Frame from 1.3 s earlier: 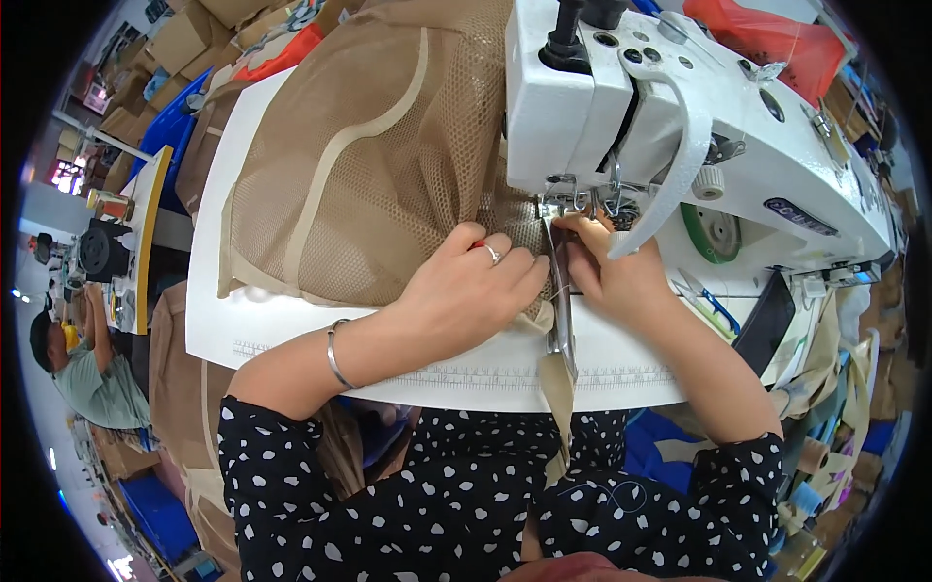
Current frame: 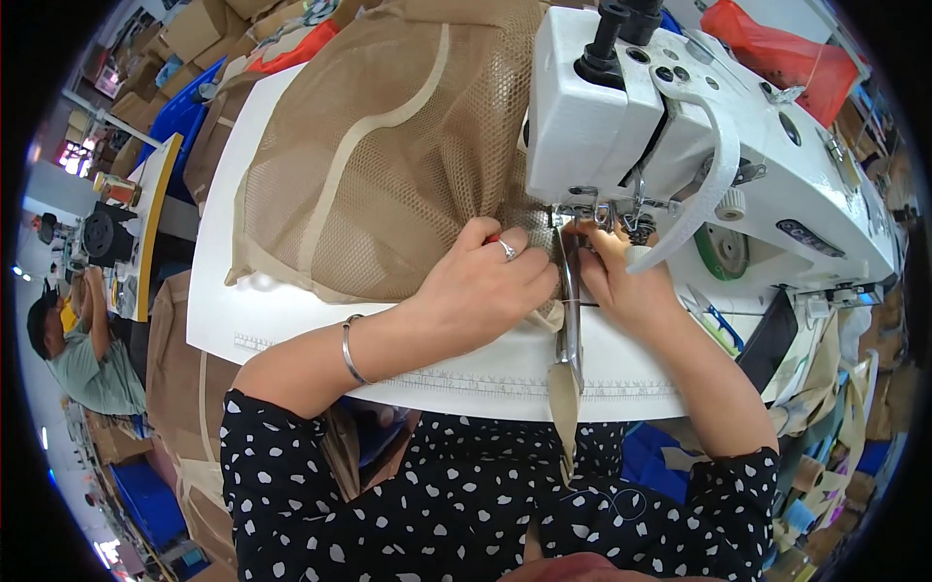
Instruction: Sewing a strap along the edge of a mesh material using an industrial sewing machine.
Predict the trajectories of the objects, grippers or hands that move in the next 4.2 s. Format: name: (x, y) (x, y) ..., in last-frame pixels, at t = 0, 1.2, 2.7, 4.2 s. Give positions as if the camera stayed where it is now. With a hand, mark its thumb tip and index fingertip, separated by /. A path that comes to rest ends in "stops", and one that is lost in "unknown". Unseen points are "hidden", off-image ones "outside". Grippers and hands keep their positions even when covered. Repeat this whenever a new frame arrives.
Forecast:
beige binding strap: (564, 396) (567, 399) (565, 389) (567, 249)
left hand: (523, 290)/(548, 272) (517, 299)/(548, 276) (525, 306)/(548, 277) (524, 262)/(546, 238)
right hand: (584, 254)/(576, 226) (587, 251)/(574, 225) (595, 248)/(577, 226) (581, 256)/(586, 245)

